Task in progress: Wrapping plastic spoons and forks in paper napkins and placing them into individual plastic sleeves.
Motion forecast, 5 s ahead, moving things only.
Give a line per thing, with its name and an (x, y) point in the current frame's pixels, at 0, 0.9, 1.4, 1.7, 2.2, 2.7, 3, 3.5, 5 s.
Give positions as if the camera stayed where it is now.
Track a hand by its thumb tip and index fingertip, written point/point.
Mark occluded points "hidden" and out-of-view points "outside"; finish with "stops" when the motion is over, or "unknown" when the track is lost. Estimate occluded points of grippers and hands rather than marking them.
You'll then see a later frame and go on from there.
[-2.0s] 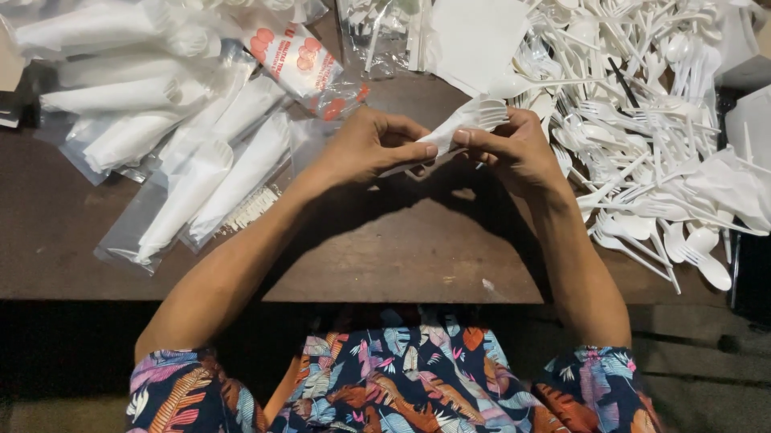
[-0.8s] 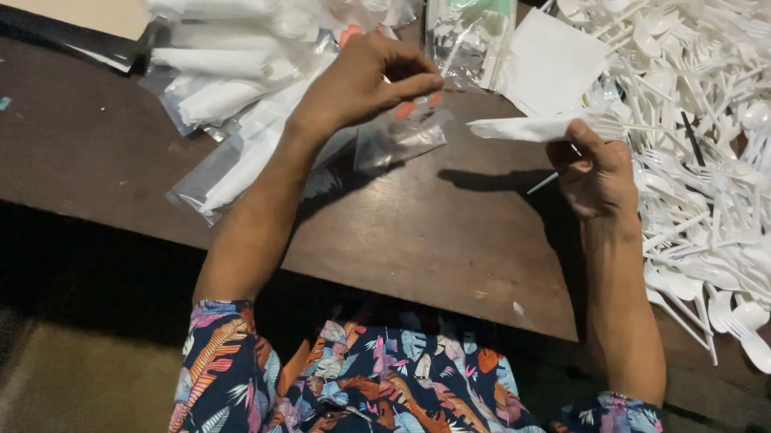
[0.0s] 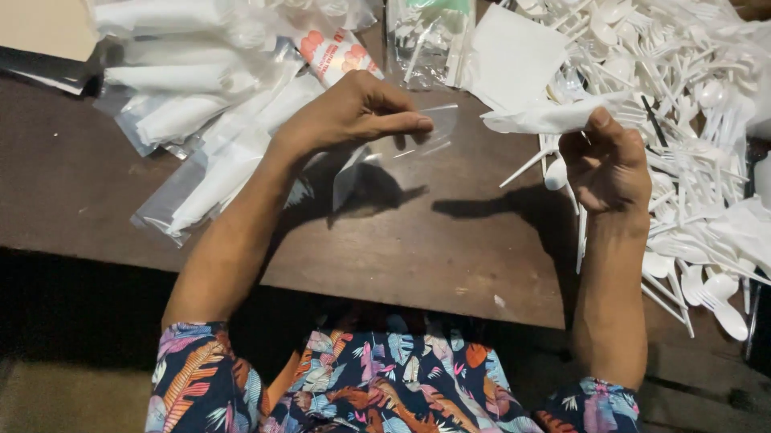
napkin-wrapped plastic cutlery: (560, 118) (554, 131) (550, 131) (558, 126) (574, 129) (568, 131) (568, 135) (579, 136) (542, 149)
clear plastic sleeve: (392, 147) (420, 135) (415, 137) (422, 131) (431, 126) (426, 137) (423, 147) (428, 149) (411, 170)
left hand: (428, 130)/(428, 139) (444, 149)/(448, 118) (443, 137)/(449, 126) (438, 123)/(454, 116) (452, 151)/(463, 97) (450, 136)/(441, 126) (450, 145)/(450, 128) (451, 142)/(459, 125) (464, 177)/(476, 143)
right hand: (623, 124)/(598, 118) (593, 117)/(584, 126) (587, 117)/(579, 122) (596, 114)/(591, 120) (618, 122)/(616, 135) (611, 119)/(610, 134) (611, 123)/(612, 138) (622, 122)/(617, 133) (560, 150)/(571, 138)

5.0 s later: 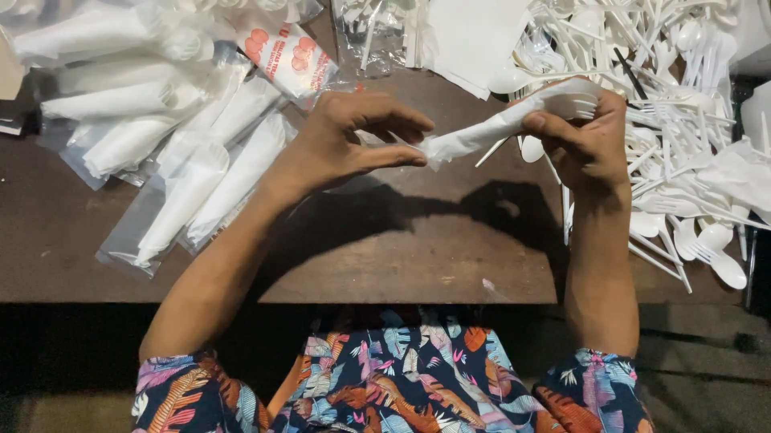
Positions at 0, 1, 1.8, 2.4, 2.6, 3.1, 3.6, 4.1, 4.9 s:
napkin-wrapped plastic cutlery: (508, 121) (481, 126) (446, 131) (415, 137) (396, 144) (376, 153) (368, 161) (329, 150) (264, 120)
clear plastic sleeve: (367, 166) (373, 172) (369, 158) (371, 156) (372, 157) (372, 156) (371, 158) (329, 150) (264, 120)
left hand: (424, 165)/(431, 128) (423, 156)/(429, 110) (425, 154)/(424, 131) (422, 148)/(421, 121) (430, 150)/(430, 118) (424, 149)/(429, 119) (426, 136)/(425, 103) (351, 132)/(357, 118) (285, 92)/(275, 72)
right hand: (526, 121)/(537, 105) (498, 124)/(505, 109) (465, 130)/(474, 115) (456, 119)/(472, 101) (442, 131)/(455, 114) (439, 149)/(437, 140) (439, 141)/(438, 138) (450, 100)/(450, 93) (412, 23)/(413, 17)

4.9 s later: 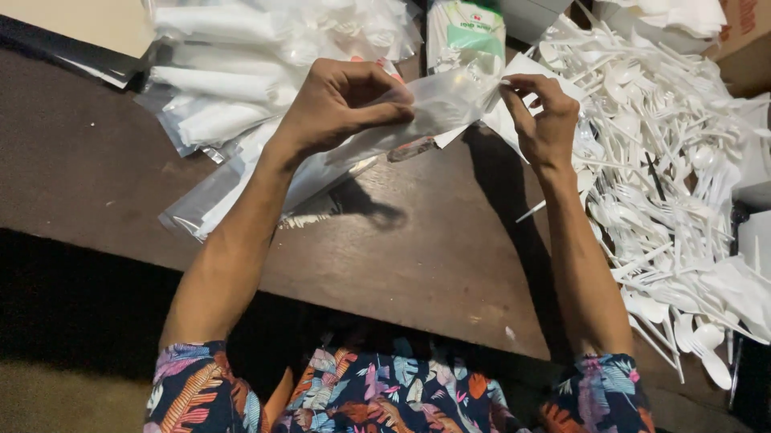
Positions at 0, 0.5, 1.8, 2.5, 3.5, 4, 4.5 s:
napkin-wrapped plastic cutlery: (383, 135) (387, 134) (395, 142) (404, 155) (409, 163) (408, 161) (412, 167)
clear plastic sleeve: (383, 135) (387, 134) (395, 139) (404, 153) (412, 158) (413, 157) (419, 161)
paper-wrapped toothpick: (484, 96) (498, 91) (542, 76) (474, 109) (449, 123) (439, 121) hidden
left hand: (410, 117)/(409, 99) (411, 118)/(413, 105) (421, 125)/(425, 105) (431, 144)/(436, 124) (435, 145)/(442, 131) (441, 138)/(442, 130) (437, 139)/(443, 129)
right hand: (504, 87)/(507, 83) (515, 90)/(523, 77) (569, 75)/(609, 39) (496, 109)/(527, 69) (520, 107)/(471, 121) (480, 126)/(484, 101) (455, 152)/(444, 128)

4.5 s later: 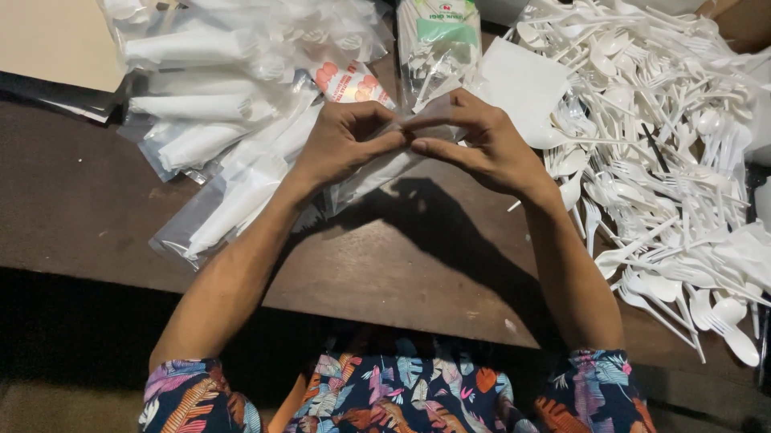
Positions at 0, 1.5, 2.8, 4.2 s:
napkin-wrapped plastic cutlery: (379, 168) (453, 147) (456, 141) (347, 108)
clear plastic sleeve: (385, 162) (453, 144) (456, 139) (347, 108)
left hand: (403, 137)/(408, 127) (457, 213)/(455, 183) (451, 182)/(443, 169) (301, 99)/(295, 86)
right hand: (417, 149)/(405, 127) (489, 90)/(505, 67) (481, 97)/(480, 86) (398, 117)/(400, 111)

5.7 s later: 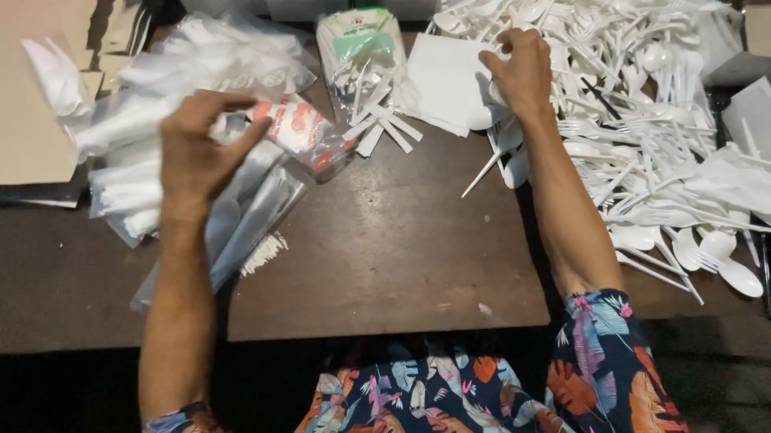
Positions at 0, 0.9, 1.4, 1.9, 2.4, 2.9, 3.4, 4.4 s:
white paper napkin: (448, 79) (454, 65) (444, 90) (431, 123) (412, 168) (403, 198) (407, 196) (413, 217)
left hand: (262, 122)/(246, 104) (315, 133)/(307, 130) (322, 133)/(317, 129) (350, 146)/(334, 107) (386, 185)/(392, 163) (380, 204)/(356, 213) (367, 224)/(367, 205) (390, 230)/(400, 184)
right hand: (483, 55)/(500, 42) (493, 37)/(493, 33) unknown

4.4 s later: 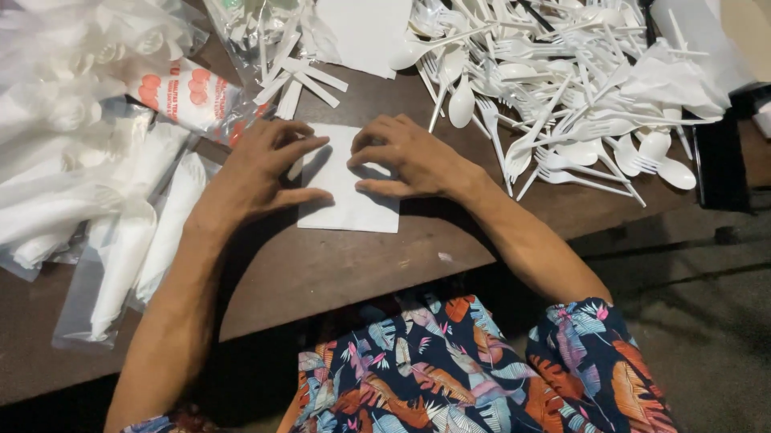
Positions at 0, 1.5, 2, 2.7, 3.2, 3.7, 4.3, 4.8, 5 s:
white paper napkin: (348, 178) (358, 173) (363, 167) stops
left hand: (326, 198)/(325, 144) (330, 214)/(327, 127) (336, 199)/(331, 122) (333, 202)/(333, 119) (335, 191)/(328, 115) stops
right hand: (356, 185)/(357, 169) (363, 178)/(363, 138) (370, 167)/(362, 134) (406, 103)/(404, 84) outside outside (550, 8)/(551, 4) outside outside

